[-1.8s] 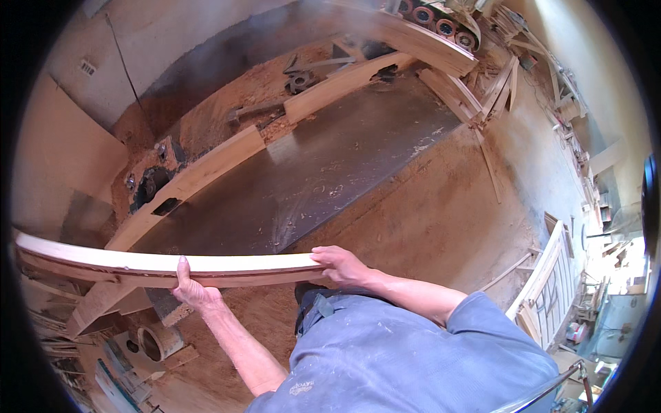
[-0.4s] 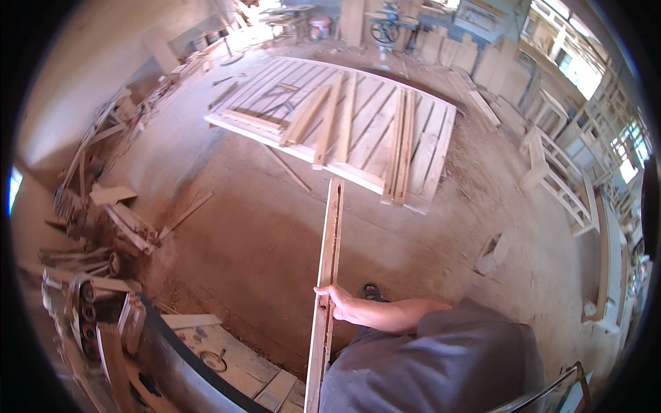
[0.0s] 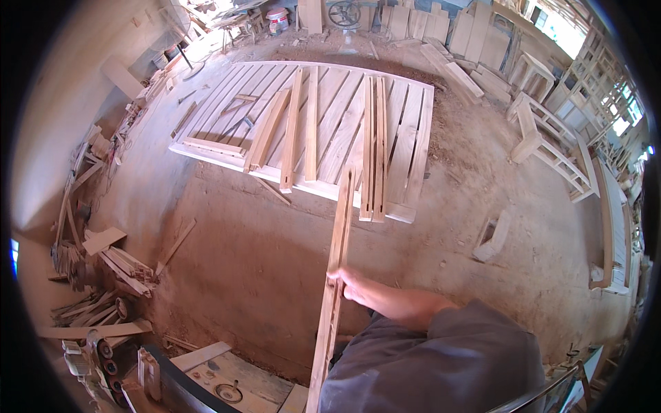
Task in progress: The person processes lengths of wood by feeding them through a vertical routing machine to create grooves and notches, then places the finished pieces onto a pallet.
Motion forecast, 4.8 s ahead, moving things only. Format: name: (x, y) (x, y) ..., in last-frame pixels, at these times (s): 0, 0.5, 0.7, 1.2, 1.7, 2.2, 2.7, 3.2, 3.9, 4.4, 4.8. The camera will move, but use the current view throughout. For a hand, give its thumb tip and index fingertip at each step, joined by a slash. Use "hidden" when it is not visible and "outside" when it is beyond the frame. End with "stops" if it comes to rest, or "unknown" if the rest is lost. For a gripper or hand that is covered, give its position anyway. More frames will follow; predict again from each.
long grooved wooden rail with slots: (334, 284) (311, 218) (313, 199) (335, 131) (344, 132) (344, 128) (344, 128) (344, 128) (344, 128) hidden hidden
long wooden rail with slots: (292, 126) (292, 126) (292, 126) (292, 126) (292, 126) (294, 126) (283, 141) (281, 155) (226, 325) (283, 373) (276, 383)
left hand: (304, 390)/(291, 382) (264, 344)/(261, 332) (256, 322)/(257, 312) (309, 198)/(302, 192) (263, 248)/(253, 253) (283, 208)/(273, 210) (280, 237)/(269, 239) (284, 261)/(265, 258) (226, 315)/(214, 319) (275, 387)/(278, 384) (275, 405)/(273, 403)
right hand: (325, 272)/(326, 271) (301, 234)/(303, 232) (304, 215)/(306, 213) (321, 156)/(325, 156) (336, 172)/(340, 161) (287, 179)/(297, 175) (283, 198)/(280, 201) (289, 148)/(284, 158) (264, 287)/(243, 283) (273, 258)/(253, 269) (222, 295)/(216, 305)

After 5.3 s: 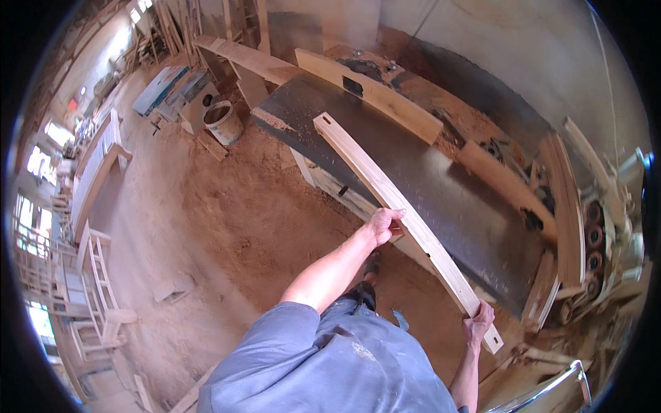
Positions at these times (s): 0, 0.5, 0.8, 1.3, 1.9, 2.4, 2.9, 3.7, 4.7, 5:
long wooden rail with slots: (415, 226) (426, 187) (413, 198) (403, 203) (400, 203) (398, 189) (400, 183) (398, 175) (413, 177) (406, 167)
left hand: (402, 211)/(404, 210) (410, 167)/(406, 176) (376, 157)/(373, 159) (330, 119)/(318, 114) (327, 107)/(321, 102) (333, 101)/(322, 98) (335, 97)/(323, 93) (335, 94)/(323, 94) (368, 118)/(351, 109) (360, 112)/(344, 104)
right hand: (471, 316)/(477, 301) (489, 254)/(493, 231) (501, 262)/(509, 247) (524, 279)/(519, 286) (526, 272)/(524, 277) (529, 259)/(528, 266) (529, 249)/(529, 258) (524, 244)/(524, 247) (524, 257)/(519, 260) (518, 245)/(515, 248)

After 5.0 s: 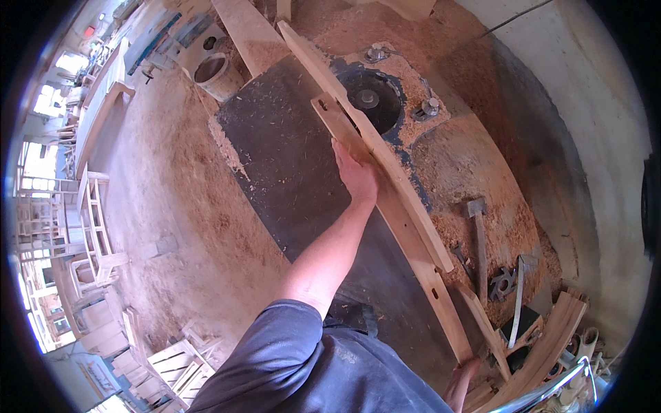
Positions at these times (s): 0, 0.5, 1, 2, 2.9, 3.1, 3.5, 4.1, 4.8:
long wooden rail with slots: (403, 227) (392, 203) (384, 193) (369, 176) (349, 140) (343, 137) (330, 117) (318, 96) (304, 70)
left hand: (356, 160)/(334, 141) (339, 130)/(317, 115) (327, 108)/(306, 97) (331, 125)/(314, 112) (315, 93)/(308, 88) (309, 90)/(305, 84) (288, 77)/(288, 73) (323, 117)/(309, 109) (308, 92)/(302, 86)
right hand: (475, 356)/(473, 353) (473, 341)/(470, 341) (469, 332)/(465, 331) (443, 308)/(444, 307) (422, 288)/(417, 281) (418, 281)/(413, 276) (406, 261)/(401, 258) (383, 230)/(380, 221) (358, 192)/(354, 190)

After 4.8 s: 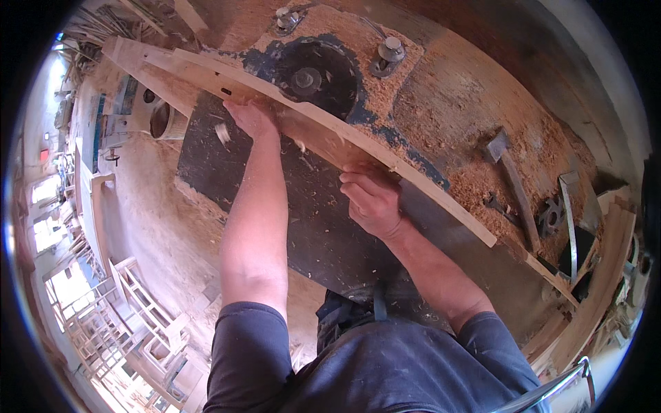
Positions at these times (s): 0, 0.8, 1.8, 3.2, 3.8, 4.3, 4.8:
long wooden rail with slots: (222, 86) (200, 73) (188, 79) (244, 266) (299, 319) (290, 370) (303, 378)
left hand: (247, 100)/(238, 95) (212, 83)/(214, 80) (225, 96)/(194, 93) (282, 332)/(274, 309) (340, 365)/(323, 357) (357, 384)/(345, 381) (393, 371)/(384, 369)
right hand: (354, 188)/(348, 191) (304, 167)/(300, 164) (270, 197)/(260, 191) (323, 309)/(320, 302) (292, 321)/(294, 317) (275, 370)/(272, 363) (287, 387)/(293, 383)

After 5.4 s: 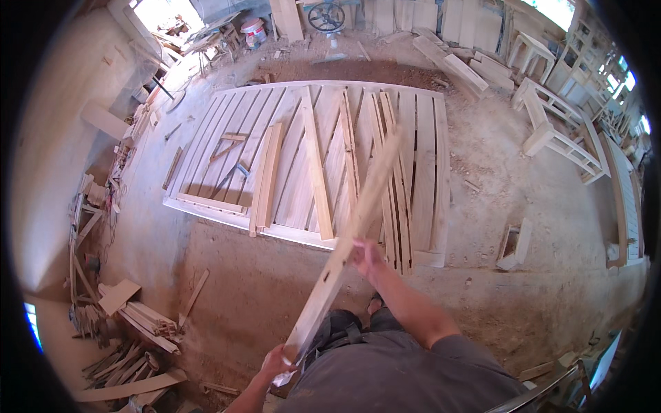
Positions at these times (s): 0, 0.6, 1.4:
long wooden rail with slots: (341, 253) (321, 186) (330, 183)
left hand: (297, 368)/(289, 348) (331, 261)/(334, 257) (342, 222)/(345, 222)
right hand: (354, 240)/(349, 240) (344, 266)/(341, 266) (340, 283)/(348, 275)

